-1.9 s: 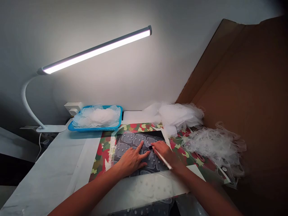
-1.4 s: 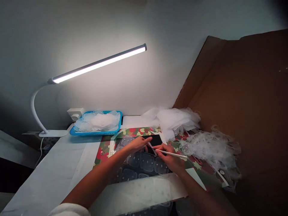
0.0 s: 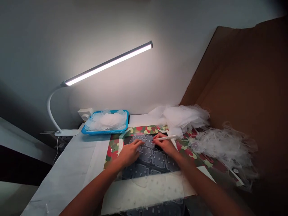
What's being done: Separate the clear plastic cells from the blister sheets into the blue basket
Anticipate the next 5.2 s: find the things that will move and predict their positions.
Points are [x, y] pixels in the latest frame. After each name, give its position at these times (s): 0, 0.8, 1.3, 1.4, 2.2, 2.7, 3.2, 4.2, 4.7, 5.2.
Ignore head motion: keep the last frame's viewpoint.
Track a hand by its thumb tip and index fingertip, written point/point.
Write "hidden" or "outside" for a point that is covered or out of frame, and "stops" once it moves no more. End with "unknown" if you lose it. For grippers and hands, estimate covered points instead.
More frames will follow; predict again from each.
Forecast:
white pen-shaped craft knife: [166, 138] [156, 151] [175, 145] [169, 147] [163, 131] [150, 141] [145, 139] [168, 130] [157, 133] [149, 133]
left hand: [137, 150]/[142, 146] [139, 156]/[147, 149] [148, 139]/[147, 145] [152, 135]/[149, 142] [141, 146]/[140, 149] [127, 146]/[133, 143] [130, 150]/[135, 143] [129, 151]/[135, 145] [140, 140]/[139, 141] [137, 143]/[137, 145]
right hand: [155, 138]/[157, 141] [149, 147]/[149, 150] [162, 139]/[163, 143] [156, 143]/[158, 146] [154, 134]/[158, 135] [142, 140]/[144, 142] [138, 141]/[140, 142] [155, 128]/[155, 131] [143, 138]/[148, 140] [140, 137]/[145, 138]

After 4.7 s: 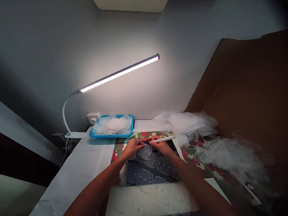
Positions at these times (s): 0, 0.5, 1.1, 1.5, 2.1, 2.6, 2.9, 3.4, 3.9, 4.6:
white pen-shaped craft knife: [163, 139] [155, 139] [159, 135] [176, 144] [177, 145] [177, 148] [173, 158] [186, 148] [192, 169] [190, 178]
clear plastic blister sheet: [148, 172] [149, 175] [149, 173] [152, 173] [153, 171] [154, 177] [153, 176] [156, 175] stops
bunch of clear plastic cells: hidden hidden [135, 154] [131, 142] [104, 122] [107, 124] hidden hidden hidden hidden
left hand: [145, 145]/[144, 147] [143, 148]/[142, 150] [130, 150]/[127, 153] [127, 136]/[124, 138] [107, 113]/[104, 113] [107, 117]/[110, 117] [138, 150]/[143, 147] [150, 152]/[154, 150] [165, 171]/[171, 161] [163, 180]/[173, 171]
right hand: [148, 144]/[153, 146] [145, 142]/[151, 144] [151, 136]/[153, 139] [162, 140]/[164, 143] [164, 141]/[166, 144] [167, 143]/[169, 147] [169, 149]/[168, 149] [176, 139]/[176, 141] [177, 166]/[180, 169] [176, 169]/[177, 174]

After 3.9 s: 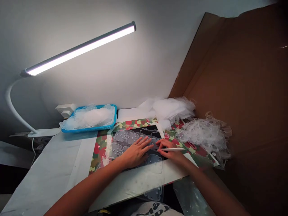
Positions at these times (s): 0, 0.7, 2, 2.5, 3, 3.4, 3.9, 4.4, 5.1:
white pen-shaped craft knife: [171, 149] [169, 157] [172, 134] [166, 143] [155, 149] [153, 155] [170, 148] [160, 130] [158, 133]
left hand: [148, 155]/[154, 145] [146, 163]/[155, 154] [159, 145]/[158, 147] [138, 149]/[139, 145] [138, 158]/[142, 149] [138, 159]/[142, 151] [145, 132]/[143, 143] [146, 142]/[144, 143] [125, 143]/[127, 142]
right hand: [159, 149]/[161, 151] [157, 152]/[158, 155] [161, 136]/[166, 139] [156, 142]/[158, 144] [146, 148]/[147, 150] [147, 146]/[145, 147] [156, 141]/[158, 146] [149, 137]/[153, 138] [147, 135]/[148, 137]

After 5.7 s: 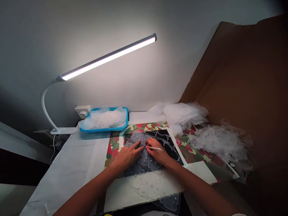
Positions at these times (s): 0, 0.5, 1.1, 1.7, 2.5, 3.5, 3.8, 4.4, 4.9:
white pen-shaped craft knife: [155, 148] [169, 143] [166, 132] [164, 131] [143, 141] [168, 137] [157, 147] [156, 134] [156, 130]
clear plastic blister sheet: [151, 163] [150, 163] [152, 162] [152, 162] [144, 163] [146, 162] [146, 163] [150, 164] [151, 163]
bunch of clear plastic cells: hidden hidden hidden [153, 160] hidden [128, 147] [130, 145] [131, 151] [133, 149]
left hand: [140, 153]/[144, 148] [138, 154]/[143, 149] [148, 142]/[146, 143] [147, 156]/[149, 156] [129, 149]/[134, 142] [136, 138]/[137, 139] [137, 131]/[134, 138] [139, 145]/[139, 139] [134, 145]/[132, 142]
right hand: [149, 147]/[149, 149] [160, 137]/[158, 138] [154, 136]/[158, 138] [155, 133]/[158, 135] [136, 141]/[138, 142] [154, 133]/[155, 137] [145, 140]/[145, 143] [142, 140]/[147, 141] [146, 132]/[151, 135]

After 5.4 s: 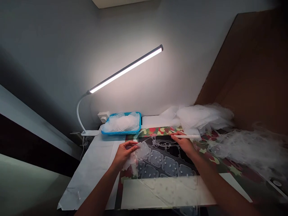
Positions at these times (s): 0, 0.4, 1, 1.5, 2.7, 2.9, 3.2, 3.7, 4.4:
white pen-shaped craft knife: [186, 137] [198, 145] [198, 143] [193, 142] [194, 172] [210, 164] [234, 171] [205, 147] [208, 145]
clear plastic blister sheet: [166, 169] [165, 165] [165, 168] [166, 167] [162, 157] [161, 156] [162, 154] [162, 152] [165, 155]
bunch of clear plastic cells: [141, 151] [112, 117] hidden hidden hidden hidden hidden hidden hidden
clear plastic cell: hidden hidden hidden hidden [181, 153] [185, 153] [193, 151] [180, 152] hidden
left hand: [139, 146]/[138, 144] [119, 105]/[118, 107] unknown
right hand: [171, 136]/[173, 138] [180, 139]/[181, 142] [182, 139]/[183, 143] [177, 139]/[181, 142] [183, 161]/[181, 163] [192, 153]/[191, 155] [205, 155]/[208, 162] [189, 148]/[193, 151] [189, 144]/[191, 147]

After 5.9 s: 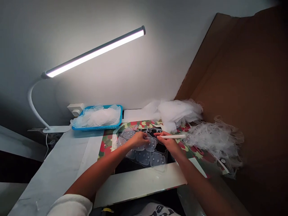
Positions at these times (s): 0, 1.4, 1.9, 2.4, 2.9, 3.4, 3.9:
white pen-shaped craft knife: [172, 137] [146, 143] [146, 141] [148, 141] [146, 147] [163, 135] [140, 152]
clear plastic blister sheet: [143, 150] [137, 150] [140, 149] stops
left hand: [151, 141]/[147, 143] [134, 155]/[134, 144] [133, 155]/[134, 146] [133, 156]/[133, 145] [133, 156]/[134, 145] [132, 156]/[134, 146] [131, 157]/[132, 145]
right hand: [156, 138]/[159, 141] [137, 144]/[139, 146] [137, 143]/[139, 146] [137, 142]/[139, 145] [137, 145]/[138, 148] [150, 133]/[151, 136] [133, 146]/[132, 146]

